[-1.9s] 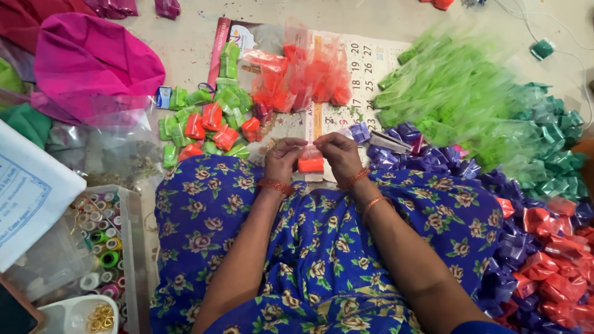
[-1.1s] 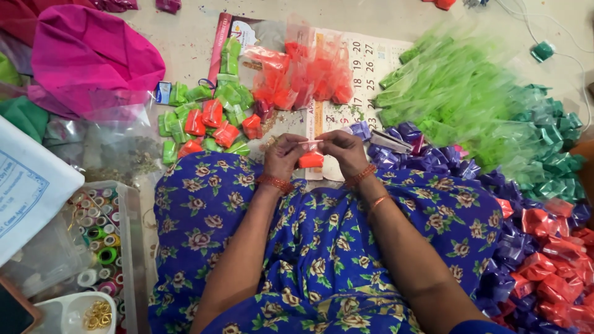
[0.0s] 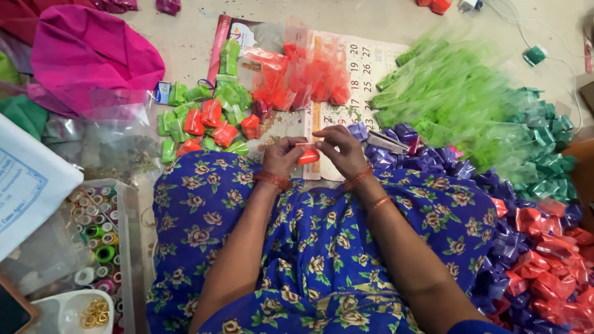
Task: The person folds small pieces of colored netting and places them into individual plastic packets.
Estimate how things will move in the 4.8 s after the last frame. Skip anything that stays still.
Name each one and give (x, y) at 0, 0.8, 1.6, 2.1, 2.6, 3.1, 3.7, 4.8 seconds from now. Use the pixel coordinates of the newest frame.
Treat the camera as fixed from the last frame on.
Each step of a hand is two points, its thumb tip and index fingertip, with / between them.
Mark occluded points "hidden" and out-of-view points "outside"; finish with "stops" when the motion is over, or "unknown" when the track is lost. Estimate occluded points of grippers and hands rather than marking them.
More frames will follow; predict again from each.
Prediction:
orange packet in clear plastic: (308, 155) (307, 161) (306, 163) (303, 167) (264, 135) hidden hidden (244, 141)
orange packet in clear plastic: (282, 97) (282, 97) (282, 97) (282, 97) (282, 97) (282, 97) (289, 111) (291, 154)
metal stapler: (387, 142) hidden (312, 163) (307, 164) (337, 151) (379, 134) stops
left hand: (302, 148)/(305, 143) (300, 157)/(301, 154) (298, 162)/(302, 158) (301, 160)/(303, 158) (261, 143)/(257, 131) (266, 129)/(271, 119) (268, 128)/(255, 111) (270, 136)/(289, 141)
right hand: (319, 144)/(316, 137) (348, 147)/(360, 135) (308, 172)/(313, 142) (311, 169)/(308, 151) (346, 148)/(349, 130) (348, 148)/(343, 139) (298, 98)/(294, 96) (314, 163)/(311, 162)

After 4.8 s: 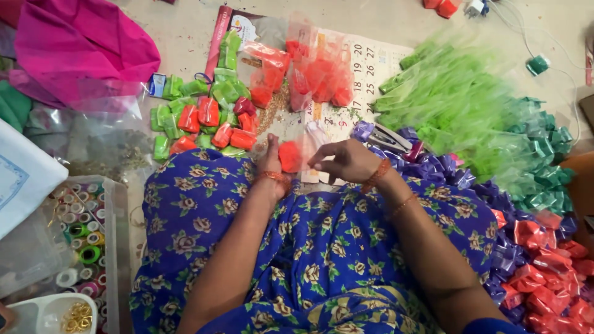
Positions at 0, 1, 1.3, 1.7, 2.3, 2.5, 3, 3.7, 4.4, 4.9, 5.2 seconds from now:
orange packet in clear plastic: (291, 156) (293, 159) (293, 155) (292, 157) (298, 155) (305, 165) (311, 168) (314, 169) (318, 165) (311, 161) (313, 163)
left hand: (268, 136)/(288, 141) (262, 134)/(301, 140) (266, 134)/(293, 138) (264, 133)/(280, 132) (257, 133)/(275, 135) (281, 130)/(305, 138) (306, 150)/(310, 145) (305, 152)/(313, 149) (307, 154)/(319, 150) (301, 148)/(305, 142) (307, 152)/(310, 145)
right hand: (316, 168)/(312, 166) (311, 147)/(308, 150) (310, 170)/(301, 164) (318, 154)/(309, 158) (311, 155)/(308, 152) (324, 147)/(319, 146) (330, 142)/(332, 119) (340, 143)/(340, 139) (336, 142)/(337, 130) (332, 147)/(330, 140) (337, 154)/(335, 149)

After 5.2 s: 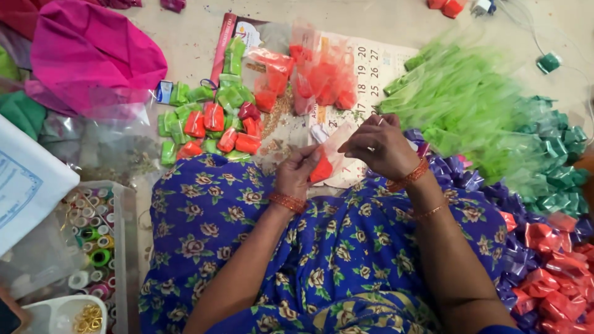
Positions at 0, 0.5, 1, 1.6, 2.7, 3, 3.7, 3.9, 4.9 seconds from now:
orange packet in clear plastic: (322, 166) (338, 171) (337, 174) (319, 166) (309, 159) (298, 158) (313, 158) (300, 157) (309, 154)
left hand: (315, 155)/(319, 148) (335, 159)/(336, 157) (336, 156)/(342, 152) (299, 141)/(310, 139) (303, 142)/(311, 138) (291, 140)/(295, 138) (312, 148)/(309, 144) (297, 144)/(292, 145) (303, 148)/(305, 140)
right hand: (346, 156)/(343, 151) (345, 144)/(349, 139) (341, 137)/(345, 133) (329, 155)/(331, 141) (327, 141)/(328, 138) (313, 168)/(310, 160) (320, 150)/(322, 148) (321, 145)/(316, 142) (321, 149)/(322, 144)

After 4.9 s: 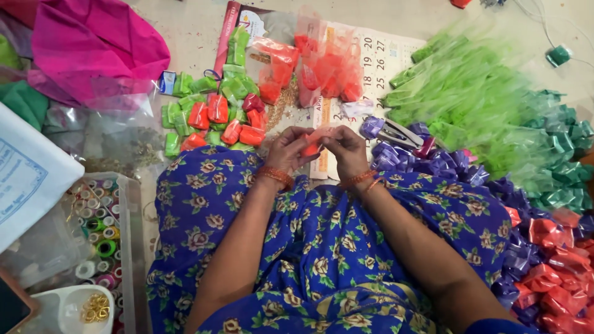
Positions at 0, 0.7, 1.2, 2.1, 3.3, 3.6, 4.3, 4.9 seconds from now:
left hand: (306, 139)/(308, 132) (309, 139)/(311, 134) (311, 143)/(314, 139) (326, 147)/(317, 133) (316, 146)/(312, 136) (311, 148)/(309, 141) (316, 140)/(310, 138) (310, 152)/(309, 149)
right hand: (324, 141)/(325, 136) (333, 131)/(329, 131) (331, 130)/(329, 130) (338, 124)/(332, 126) (325, 142)/(327, 138) (326, 148)/(325, 142) (320, 143)/(325, 143) (324, 154)/(327, 151)

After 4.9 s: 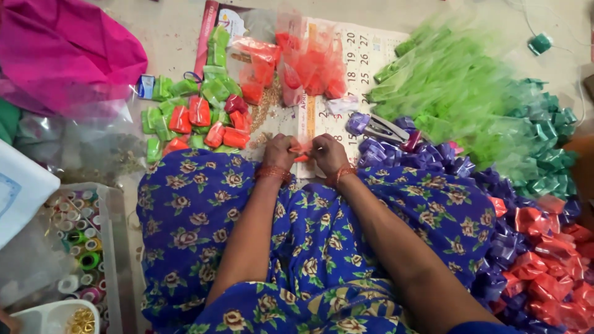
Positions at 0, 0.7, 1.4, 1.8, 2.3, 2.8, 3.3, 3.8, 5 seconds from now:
left hand: (297, 150)/(296, 148) (306, 141)/(302, 137) (302, 139)/(308, 138) (300, 134)/(307, 137) (299, 137)/(302, 135) (295, 140)/(300, 133) (301, 136)/(302, 132) (298, 134)/(303, 135) (297, 142)/(299, 138)
right hand: (310, 152)/(313, 148) (313, 141)/(313, 142) (315, 132)/(312, 127) (316, 138)/(308, 131) (312, 140)/(310, 135) (316, 135)/(313, 134) (317, 134)/(312, 123) (315, 135)/(315, 135) (360, 121)/(363, 112)

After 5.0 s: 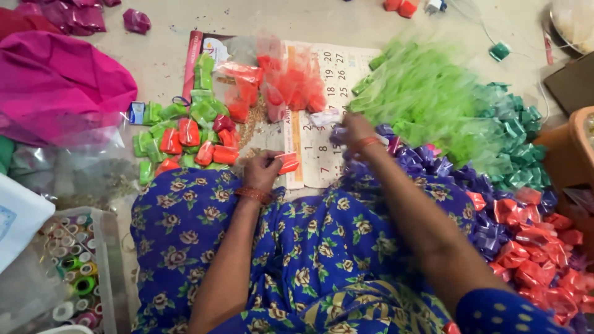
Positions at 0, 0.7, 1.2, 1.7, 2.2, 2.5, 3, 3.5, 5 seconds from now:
orange packet in clear plastic: (288, 162) (286, 161) (289, 167) (289, 167) (182, 154) stops
metal stapler: hidden (345, 121) (297, 159) (299, 161) (375, 138) stops
maroon packet in clear plastic: (277, 110) (277, 110) (277, 110) (277, 110) (274, 102) (271, 122) (278, 151) (302, 157) (297, 144)
left hand: (281, 159)/(283, 155) (281, 160)/(278, 155) (287, 165)/(285, 158) (280, 166)/(281, 161) (271, 155)/(264, 143) (260, 142)/(267, 145) (261, 145)/(268, 132) (258, 152)/(256, 148) (241, 151)/(255, 150)
right hand: (342, 134)/(343, 125) (332, 128)/(332, 113) (294, 168)/(290, 145) (297, 168)/(293, 150) (271, 118)/(274, 92) (279, 105)/(275, 107) (300, 143)/(294, 136) (303, 158)/(306, 143) (310, 137)/(308, 131)

